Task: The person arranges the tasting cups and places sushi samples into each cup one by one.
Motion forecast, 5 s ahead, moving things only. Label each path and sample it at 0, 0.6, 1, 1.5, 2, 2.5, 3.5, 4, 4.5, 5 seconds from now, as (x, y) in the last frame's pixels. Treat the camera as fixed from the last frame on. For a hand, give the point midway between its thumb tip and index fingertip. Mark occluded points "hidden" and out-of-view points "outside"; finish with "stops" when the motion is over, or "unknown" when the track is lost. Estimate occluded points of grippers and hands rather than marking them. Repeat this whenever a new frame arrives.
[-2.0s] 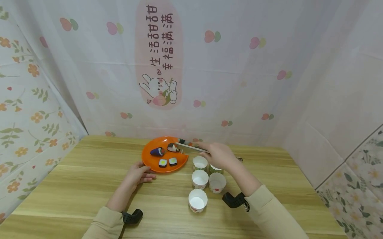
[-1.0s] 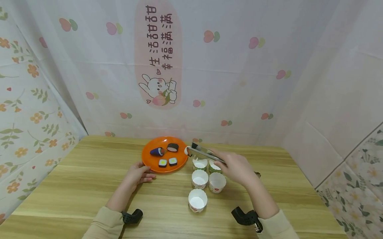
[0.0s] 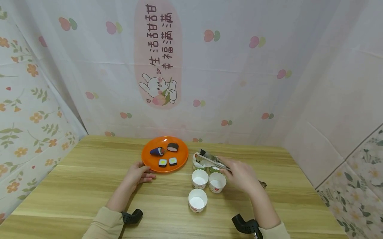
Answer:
metal tongs: (218, 163) (218, 166) (216, 166) (213, 166) (208, 162) (199, 163) (188, 161) (186, 160) stops
right hand: (221, 165) (221, 167) (220, 168) (217, 166) (213, 162) (203, 162) (190, 162) stops

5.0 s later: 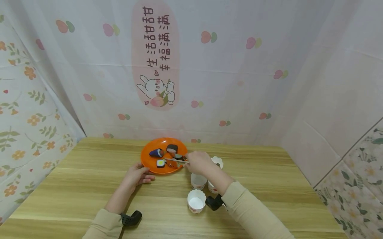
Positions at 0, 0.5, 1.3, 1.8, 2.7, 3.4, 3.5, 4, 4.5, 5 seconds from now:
metal tongs: (183, 161) (183, 160) (185, 160) (186, 161) (191, 162) (200, 164) (201, 164) (207, 165) (214, 165) (223, 164)
square maki with yellow-green center: (171, 162) (171, 162) (171, 162) (172, 161) (173, 159) (183, 157) (184, 157) (190, 156) (197, 156) (206, 155)
right hand: (187, 165) (186, 164) (187, 163) (189, 164) (193, 164) (203, 165) (205, 166) (211, 167) (219, 168) (227, 166)

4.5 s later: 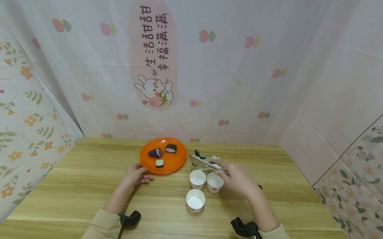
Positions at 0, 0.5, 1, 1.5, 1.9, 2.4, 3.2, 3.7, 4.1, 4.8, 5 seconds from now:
metal tongs: (212, 165) (221, 163) (229, 164) (230, 164) (229, 164) (229, 164) (221, 163) (212, 164) (205, 168) (193, 165) (191, 164)
square maki with yellow-green center: (196, 155) (205, 154) (212, 155) (214, 157) (214, 158) (215, 166) stops
right hand: (217, 167) (226, 165) (233, 166) (234, 166) (233, 166) (233, 167) (226, 164) (216, 166) (209, 168) (197, 165) (194, 163)

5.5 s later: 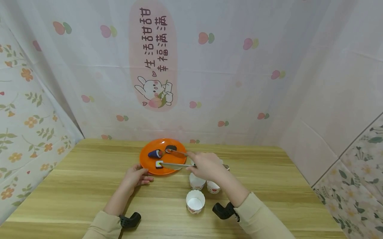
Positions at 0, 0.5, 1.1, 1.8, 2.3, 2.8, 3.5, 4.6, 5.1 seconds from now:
metal tongs: (184, 164) (177, 165) (175, 164) (171, 164) (171, 164) (172, 166) (177, 167) (187, 169) (194, 170)
square maki with yellow-green center: (159, 165) (159, 165) (159, 165) (159, 165) (160, 164) (160, 164) (162, 163) (170, 162) (176, 163)
right hand: (187, 163) (179, 164) (177, 164) (174, 168) (175, 169) (176, 170) (179, 168) (191, 171) (199, 172)

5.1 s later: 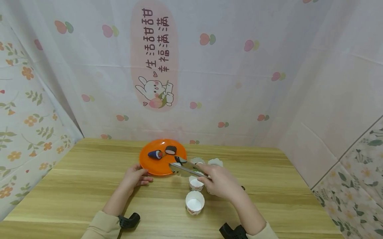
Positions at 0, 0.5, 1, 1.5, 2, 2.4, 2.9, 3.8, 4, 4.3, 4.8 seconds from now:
metal tongs: (193, 171) (197, 173) (204, 174) (208, 176) (210, 177) (210, 178) (210, 178) (206, 177) (204, 175) (203, 172) (200, 165)
square maki with yellow-green center: (176, 163) (179, 165) (185, 167) (190, 169) (192, 171) (194, 173) (195, 181) stops
right hand: (199, 173) (203, 175) (209, 176) (214, 177) (216, 178) (216, 178) (216, 179) (211, 177) (210, 175) (208, 171) (205, 165)

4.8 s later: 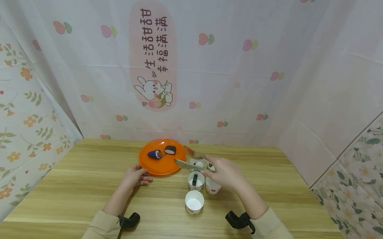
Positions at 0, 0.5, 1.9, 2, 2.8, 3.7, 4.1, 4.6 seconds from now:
metal tongs: (199, 165) (194, 158) (186, 155) (186, 155) (184, 154) (185, 154) (187, 155) (188, 156)
right hand: (204, 164) (200, 158) (190, 157) (189, 157) (188, 158) (188, 160) (189, 161) (190, 161)

